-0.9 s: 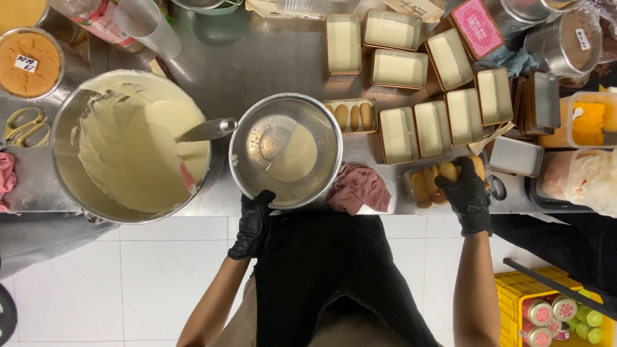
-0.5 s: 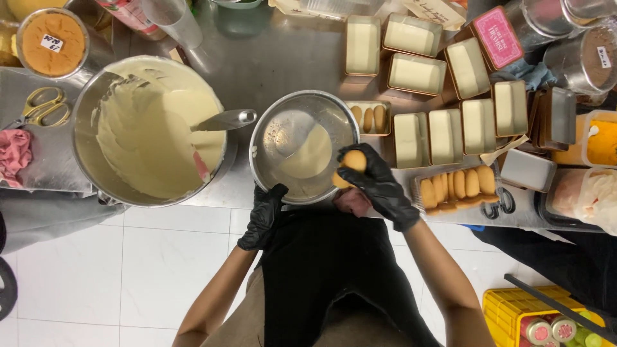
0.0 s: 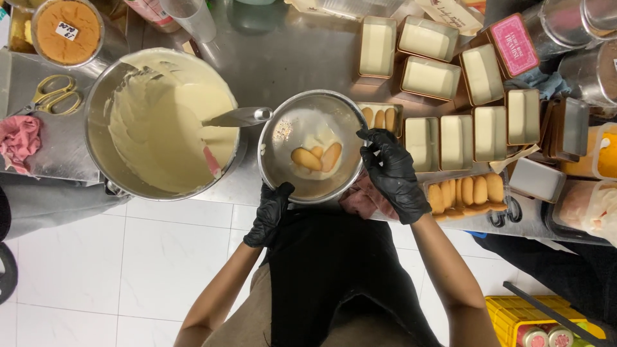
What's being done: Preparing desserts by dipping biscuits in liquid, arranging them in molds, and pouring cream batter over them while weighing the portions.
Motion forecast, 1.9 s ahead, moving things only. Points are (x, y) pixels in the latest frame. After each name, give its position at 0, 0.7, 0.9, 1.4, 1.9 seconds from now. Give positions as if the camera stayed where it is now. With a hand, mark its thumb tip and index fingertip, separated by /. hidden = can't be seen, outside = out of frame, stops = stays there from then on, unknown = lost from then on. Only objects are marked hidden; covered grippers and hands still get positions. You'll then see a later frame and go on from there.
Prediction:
bunch of ladyfinger biscuits: (317, 158) (317, 158) (317, 158) (317, 158) (297, 165)
single ladyfinger biscuit: hidden hidden (449, 188) (332, 154) hidden
right hand: (365, 152)/(360, 133) (433, 204)/(442, 192) (436, 201)/(448, 191) (348, 163)/(342, 146) (306, 182)/(297, 152)

